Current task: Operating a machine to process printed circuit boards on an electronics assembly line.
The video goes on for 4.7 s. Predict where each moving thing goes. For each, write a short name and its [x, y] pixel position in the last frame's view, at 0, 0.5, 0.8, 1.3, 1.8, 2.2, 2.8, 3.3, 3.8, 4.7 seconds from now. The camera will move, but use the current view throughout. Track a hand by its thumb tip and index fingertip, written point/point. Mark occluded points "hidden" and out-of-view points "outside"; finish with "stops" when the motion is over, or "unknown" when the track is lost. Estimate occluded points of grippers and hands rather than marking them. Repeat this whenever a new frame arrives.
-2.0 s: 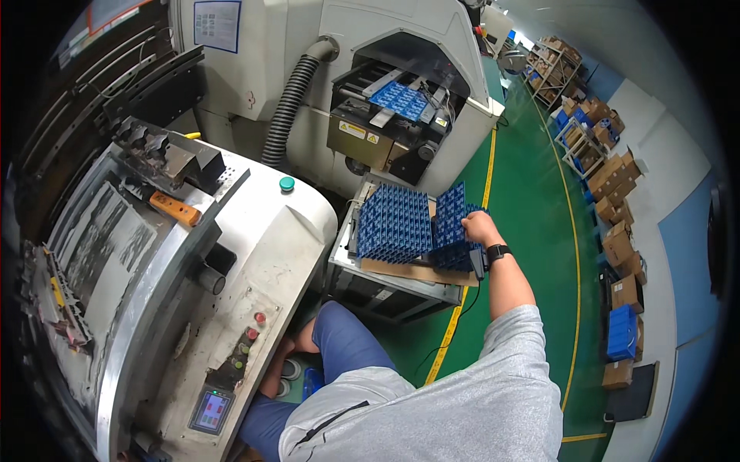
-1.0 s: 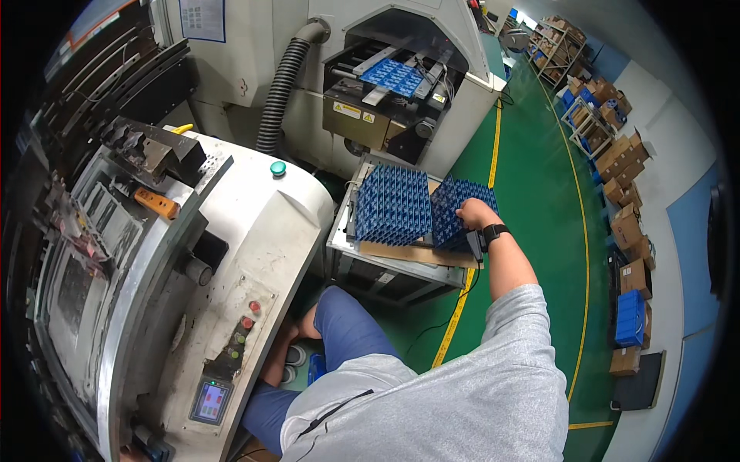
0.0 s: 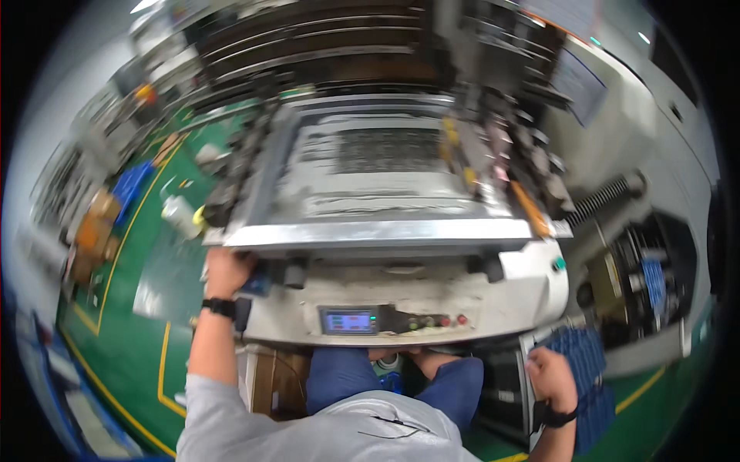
blue printed circuit board: hidden [240, 262] [232, 274] [221, 267] [212, 241] [233, 251] [237, 249] [236, 249] [205, 261] [402, 211]
blue printed circuit board: hidden hidden hidden hidden hidden [408, 202] [420, 205] [511, 234] [531, 232] [519, 241]
left hand: [256, 257]/[246, 246] [261, 279]/[234, 251] [220, 303]/[208, 308] [219, 279]/[232, 281] [220, 255]/[230, 251] [242, 263]/[255, 269] [248, 263]/[261, 269] [245, 264]/[255, 259] [209, 277]/[223, 275] [364, 198]/[371, 198]
right hand: [530, 366]/[534, 358] [514, 375]/[517, 361] [506, 363]/[507, 348] [481, 366]/[479, 345] [455, 310]/[455, 298] [453, 217]/[457, 208] [457, 202]/[461, 200] [559, 249]/[557, 256] [572, 233]/[570, 240] [438, 223]/[441, 202]

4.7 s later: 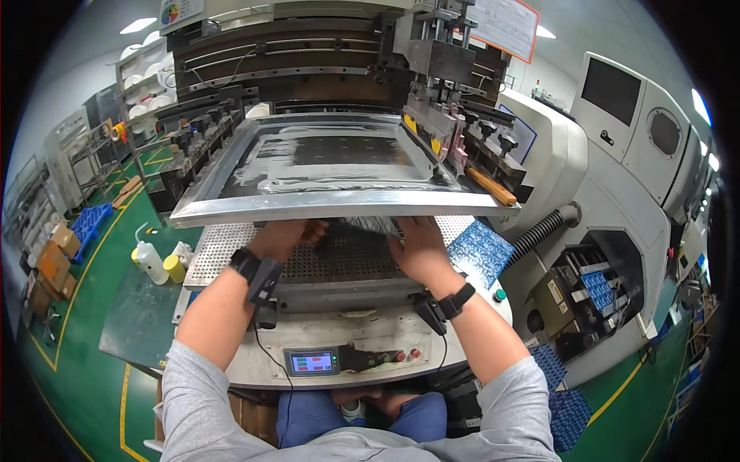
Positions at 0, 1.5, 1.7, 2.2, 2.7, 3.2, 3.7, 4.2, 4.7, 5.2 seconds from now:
blue printed circuit board: [479, 253] [479, 253] [479, 253] [479, 253] [479, 253] [479, 253] [476, 255] [490, 253] [531, 215] [546, 204]
left hand: [318, 211]/[325, 214] [312, 262]/[305, 235] [313, 262]/[306, 234] [325, 274]/[317, 232] [328, 277]/[319, 232] [245, 300]/[237, 295] [212, 296]/[211, 281] [203, 281]/[200, 263] [192, 275]/[189, 255] [190, 274]/[187, 255]
right hand: [394, 235]/[396, 214] [384, 244]/[389, 224] [384, 244]/[390, 225] [383, 243]/[387, 221] [384, 243]/[389, 220] [380, 386]/[373, 366] [494, 280]/[508, 259] [490, 281]/[510, 269] [530, 268]/[509, 271] [534, 257]/[523, 255]

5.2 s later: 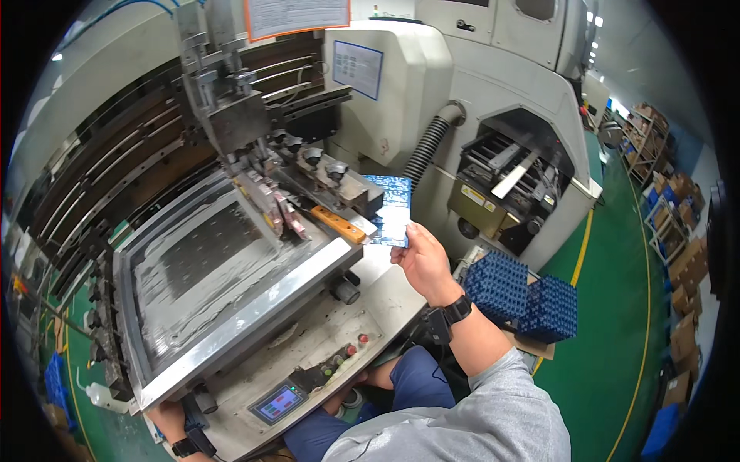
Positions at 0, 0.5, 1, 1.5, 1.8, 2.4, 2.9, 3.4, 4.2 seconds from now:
blue printed circuit board: [386, 210] [524, 239] [545, 286] [538, 297] [537, 299] hidden hidden hidden hidden
blue printed circuit board: hidden hidden hidden hidden hidden [527, 302] [529, 297] [561, 255] [506, 185]
left hand: [170, 394]/[158, 383] [159, 397]/[148, 391] [164, 392]/[152, 384] [167, 390]/[154, 382] [164, 390]/[150, 383] [161, 390]/[146, 376] [154, 385]/[137, 376] [157, 388]/[139, 380] [162, 393]/[148, 384]
right hand: [412, 226]/[399, 231] [549, 260]/[543, 265] [554, 290]/[554, 297] [539, 306]/[542, 309] [537, 309]/[539, 312] [525, 302]/[526, 306] [522, 301]/[521, 308] [575, 266]/[574, 269] [521, 202]/[521, 207]

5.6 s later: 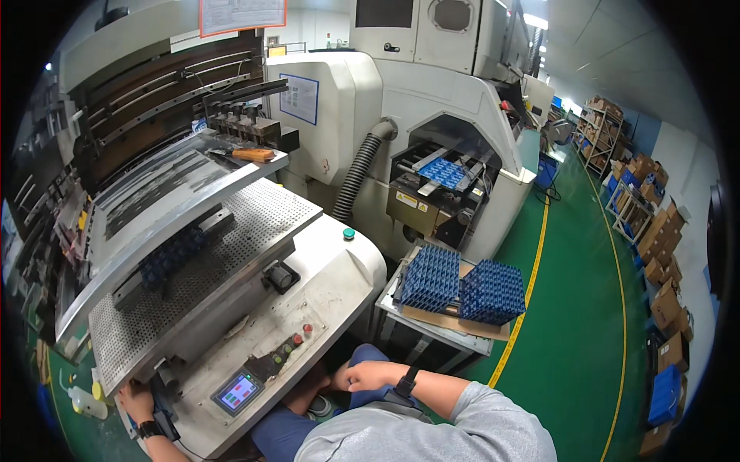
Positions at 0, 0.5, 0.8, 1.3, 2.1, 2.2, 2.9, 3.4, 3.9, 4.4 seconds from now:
left hand: [143, 383]/[127, 377] [148, 374]/[125, 367] [146, 378]/[131, 368] [143, 389]/[125, 379] [159, 374]/[144, 359] [159, 374]/[144, 359] [158, 376]/[147, 363] [137, 400]/[127, 393] [135, 394]/[125, 384] [131, 401]/[123, 390]
right hand: [351, 388]/[345, 381] [377, 406]/[373, 397] [371, 403]/[367, 392] [368, 388]/[364, 381] [381, 356]/[375, 357] [382, 355]/[375, 357] [384, 353]/[377, 355] [396, 349]/[387, 353] stops

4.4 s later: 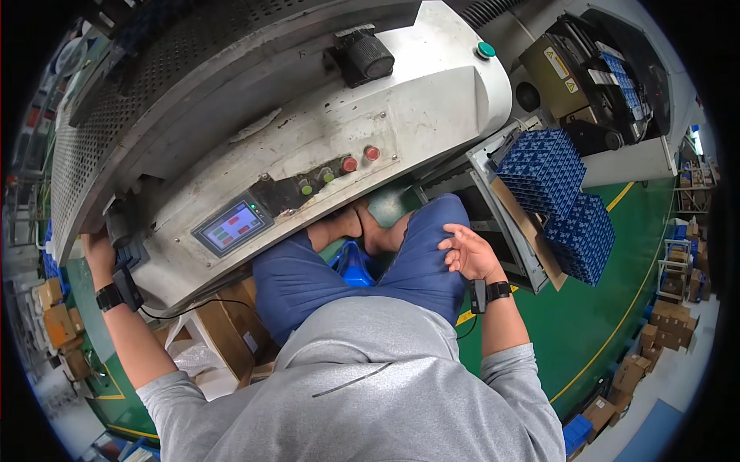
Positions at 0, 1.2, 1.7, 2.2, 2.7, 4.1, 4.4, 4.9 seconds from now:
right hand: [460, 231]/[445, 227] [453, 224]/[441, 222] [451, 226]/[440, 224] [445, 223]/[434, 222] [437, 222]/[426, 221] [433, 222]/[427, 221] [438, 221]/[430, 219] [439, 226]/[431, 224]

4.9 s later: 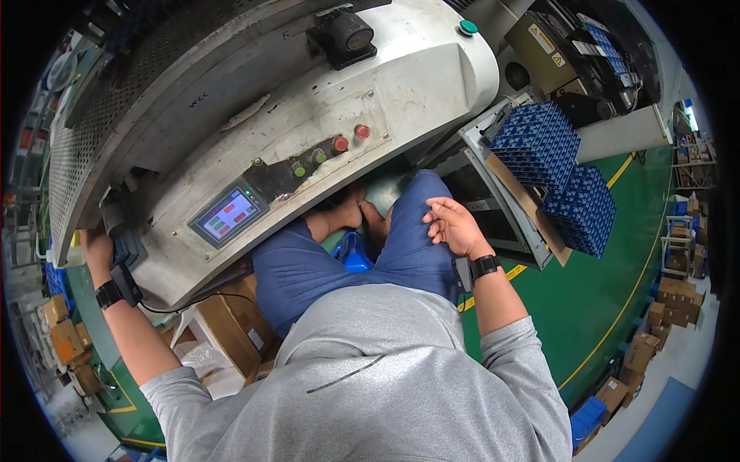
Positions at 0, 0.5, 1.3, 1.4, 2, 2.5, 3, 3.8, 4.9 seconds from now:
left hand: [101, 221]/[94, 208] [100, 219]/[94, 206] [100, 226]/[91, 211] [101, 226]/[92, 212] [101, 226]/[92, 212] [100, 223]/[93, 210] [103, 216]/[98, 204] [118, 202]/[97, 200] [110, 214]/[96, 201]
right hand: [436, 205]/[428, 203] [438, 205]/[430, 203] [447, 203]/[437, 201] [446, 202]/[437, 201] [447, 202]/[437, 200] [448, 202]/[438, 200] [431, 197]/[422, 196] [407, 197]/[400, 199] [358, 271]/[344, 257]

